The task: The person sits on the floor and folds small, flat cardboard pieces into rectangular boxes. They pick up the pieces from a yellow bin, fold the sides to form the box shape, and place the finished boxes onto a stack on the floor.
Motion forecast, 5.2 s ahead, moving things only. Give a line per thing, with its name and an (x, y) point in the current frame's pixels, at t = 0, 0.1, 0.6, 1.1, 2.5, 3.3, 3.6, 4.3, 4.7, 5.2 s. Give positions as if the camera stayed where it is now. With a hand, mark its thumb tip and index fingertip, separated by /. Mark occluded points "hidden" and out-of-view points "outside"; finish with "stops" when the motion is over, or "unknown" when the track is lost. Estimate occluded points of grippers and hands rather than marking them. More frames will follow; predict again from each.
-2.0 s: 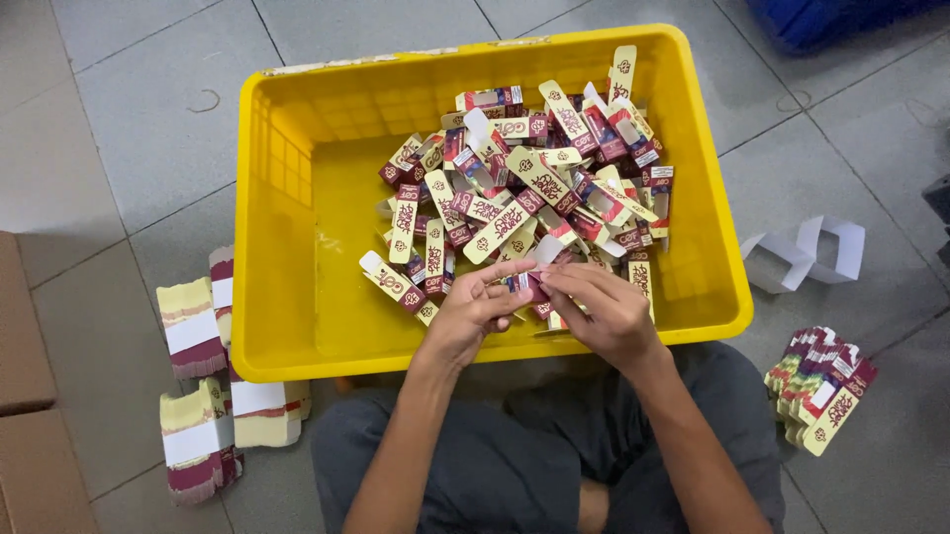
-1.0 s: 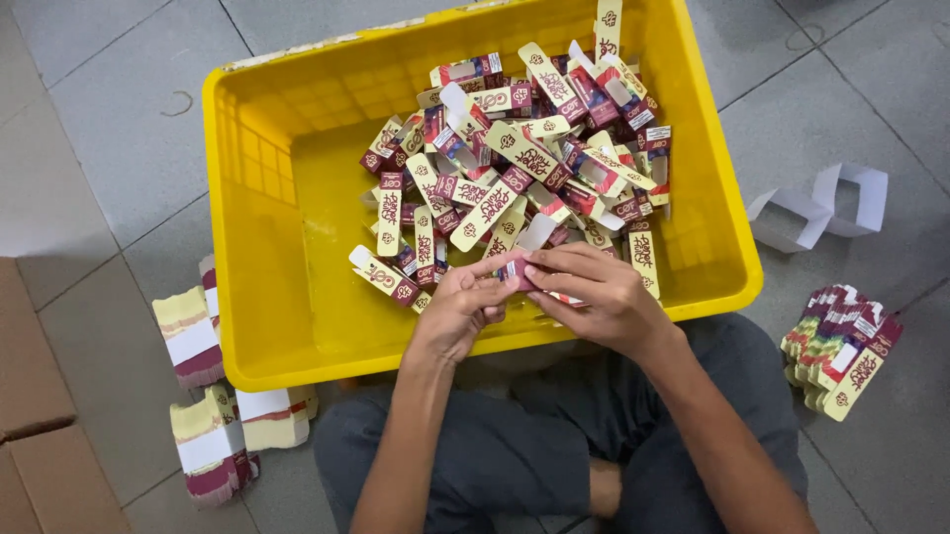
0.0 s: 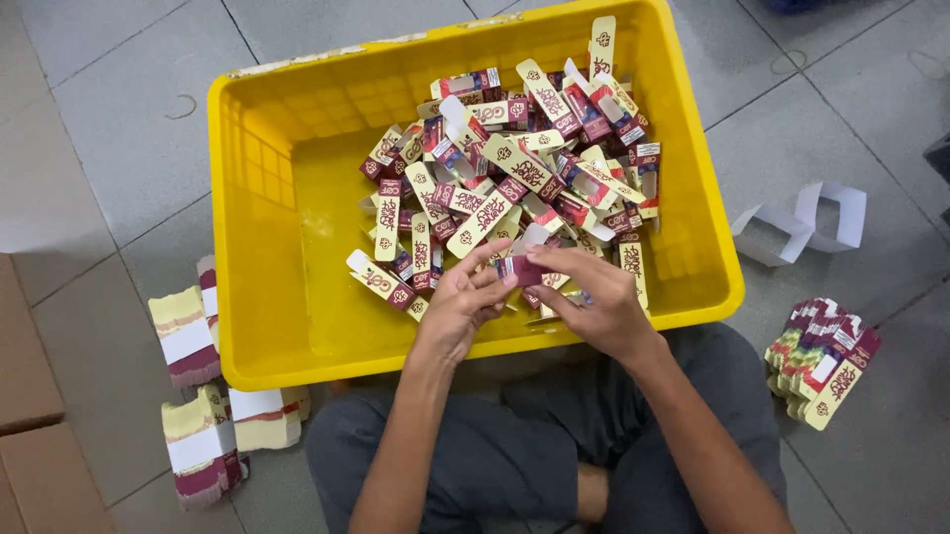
maroon and cream small cardboard box: (518, 271) (518, 270) (526, 275) (600, 167) stops
maroon and cream small cardboard box: hidden hidden hidden hidden (507, 256) (516, 277) (533, 268) stops
left hand: (513, 278)/(505, 242) (514, 280)/(509, 241) (511, 284)/(488, 227) (440, 260)/(440, 242) (506, 268)/(512, 249) (501, 264)/(522, 254) (490, 260)/(521, 246) (513, 270)/(525, 241) (534, 286)/(529, 248) (528, 283)/(530, 251)
right hand: (533, 284)/(527, 262) (530, 285)/(525, 267) (529, 296)/(530, 264) (780, 226)/(855, 196) (517, 263)/(516, 245) (504, 327)/(515, 251) (521, 293)/(532, 291) (534, 299)/(525, 242) (530, 291)/(528, 252) (529, 290)/(529, 253)

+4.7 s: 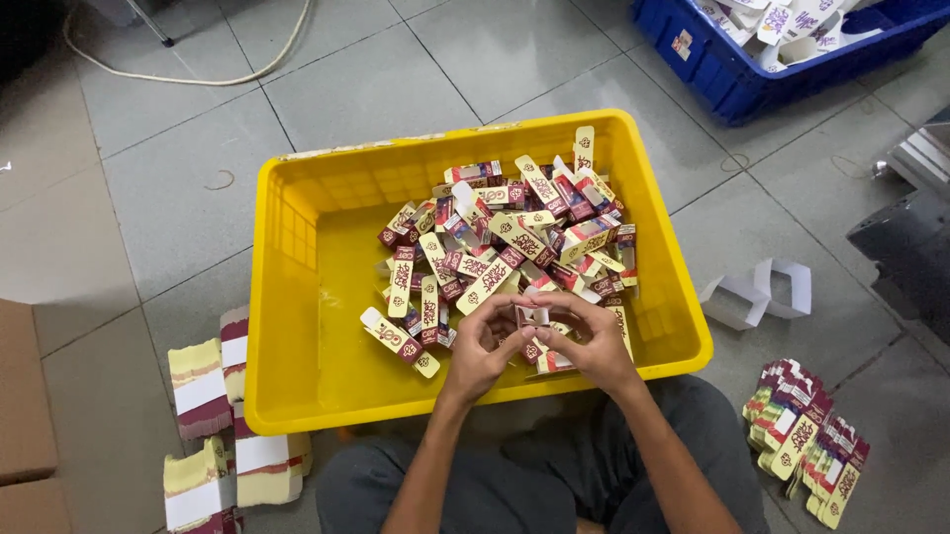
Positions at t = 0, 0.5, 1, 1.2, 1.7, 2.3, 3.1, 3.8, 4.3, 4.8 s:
maroon and cream small cardboard box: (531, 316) (534, 314) (532, 320) (532, 319) (527, 319) (536, 324) (527, 328) (528, 333) (532, 335) (524, 335)
left hand: (537, 332)/(531, 301) (532, 330)/(533, 302) (533, 333)/(535, 300) (530, 333)/(533, 301) (522, 323)/(531, 301) (533, 330)/(539, 309) (535, 336)/(536, 320) (526, 338)/(536, 327) (536, 340)/(539, 319) (529, 342)/(527, 319)
right hand: (533, 337)/(531, 304) (532, 337)/(531, 305) (546, 323)/(536, 310) (550, 324)/(538, 312) (531, 338)/(529, 308) (542, 333)/(538, 316) (541, 346)/(540, 326) (538, 348)/(534, 341) (545, 341)/(539, 327) (542, 345)/(534, 334)

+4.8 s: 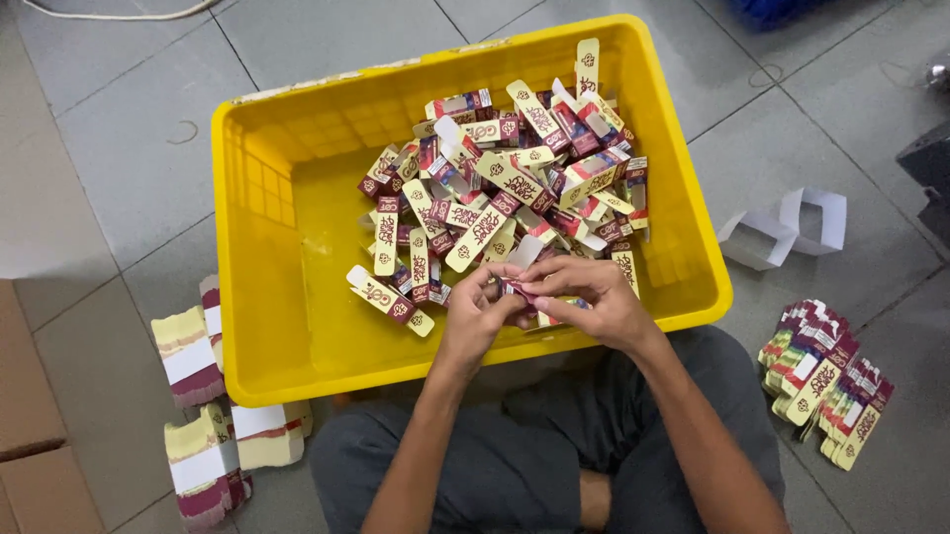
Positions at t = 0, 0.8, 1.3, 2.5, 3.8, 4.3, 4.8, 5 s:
maroon and cream small cardboard box: (518, 292) (531, 291) (526, 287) (526, 282) (519, 278) (520, 276) (521, 278) (519, 271)
left hand: (524, 299)/(523, 273) (528, 297)/(529, 268) (520, 291)/(524, 262) (523, 291)/(518, 263) (513, 288)/(509, 257) (513, 284)/(511, 247) (501, 286)/(496, 254) (428, 265)/(426, 242)
right hand: (538, 303)/(529, 292) (542, 293)/(538, 278) (539, 293)/(541, 287) (534, 272)/(532, 272) (521, 283)/(517, 269) (524, 280)/(519, 273) (517, 286)/(515, 269) (545, 256)/(551, 229)

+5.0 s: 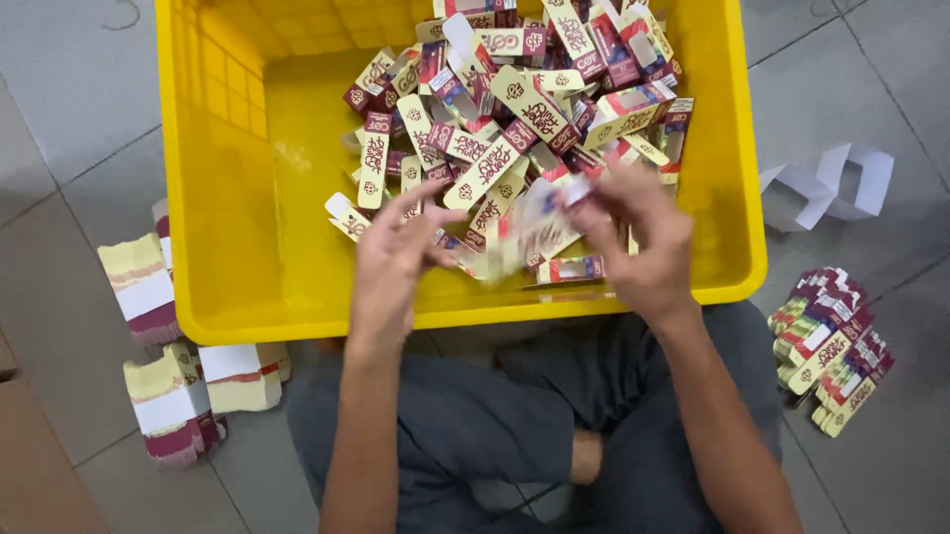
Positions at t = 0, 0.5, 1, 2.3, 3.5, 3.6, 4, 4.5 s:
maroon and cream small cardboard box: (537, 223) (541, 124) stops
bunch of flat printed carton blanks: (852, 381) (852, 381) (852, 381) (841, 362) (836, 360) (837, 359) (890, 352) (815, 329)
left hand: (437, 211)/(435, 181) (430, 215)/(437, 201) (476, 233)/(493, 218) (482, 236)/(497, 223) (492, 251)/(505, 235) (491, 249)/(506, 232) (489, 248)/(502, 228) (483, 253)/(501, 237)
right hand: (578, 211)/(589, 180) (702, 276)/(718, 238) (851, 400)/(875, 419) (844, 346)/(855, 364) (822, 340)/(844, 349) (827, 340)/(843, 349) (901, 346)/(899, 339) (811, 321)/(844, 334)

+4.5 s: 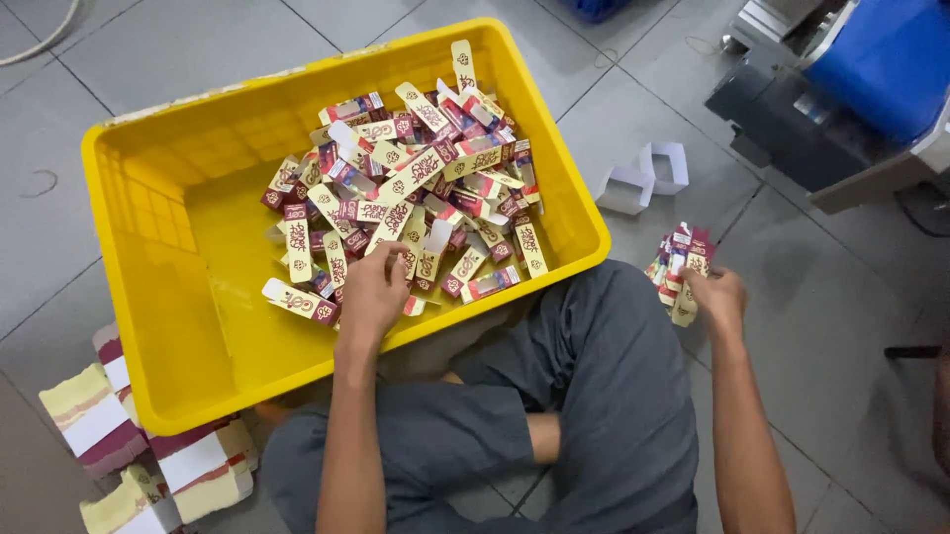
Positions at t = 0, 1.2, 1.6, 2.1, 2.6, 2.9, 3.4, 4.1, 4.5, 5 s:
maroon and cream small cardboard box: hidden hidden (696, 283) (710, 223) (394, 151) (389, 165) (380, 178) (377, 157) (372, 163) (388, 161)
left hand: (399, 267)/(411, 254) (405, 269)/(412, 255) (401, 269)/(405, 250) (411, 250)/(414, 238) (377, 164)/(373, 146) (381, 176)/(381, 160) (351, 172)/(367, 175) (374, 170)/(366, 150) (363, 165)/(366, 141) (374, 171)/(374, 143)
right hand: (682, 270)/(711, 274) (657, 259)/(692, 266) (677, 272)/(706, 268) (688, 232)/(730, 208) (397, 189)/(395, 195) (382, 202)/(386, 156) (384, 210)/(378, 159) (385, 182)/(379, 139) (379, 185)/(364, 142) (396, 171)/(387, 146)

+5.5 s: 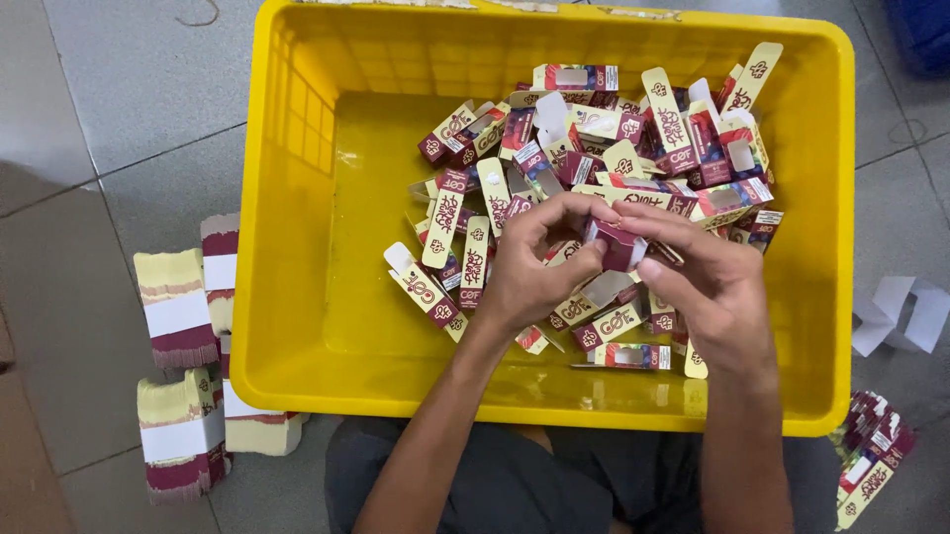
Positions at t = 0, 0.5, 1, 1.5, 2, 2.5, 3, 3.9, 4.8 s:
maroon and cream small cardboard box: (617, 243) (618, 244) (624, 237) (626, 236) (624, 236) (632, 217) (633, 240) (626, 231) (633, 217)
left hand: (606, 252)/(613, 220) (605, 254)/(621, 231) (618, 260)/(634, 211) (627, 259)/(633, 211) (626, 265)/(622, 185) (653, 260)/(635, 174) (658, 275)/(655, 188) (635, 249)/(630, 200) (639, 236)/(626, 178)
right hand: (638, 266)/(625, 229) (623, 272)/(623, 246) (640, 252)/(651, 231) (645, 246)/(652, 231) (651, 259)/(655, 237) (656, 230)/(673, 223) (670, 238)/(681, 238) (649, 269)/(657, 236) (642, 249)/(666, 222)

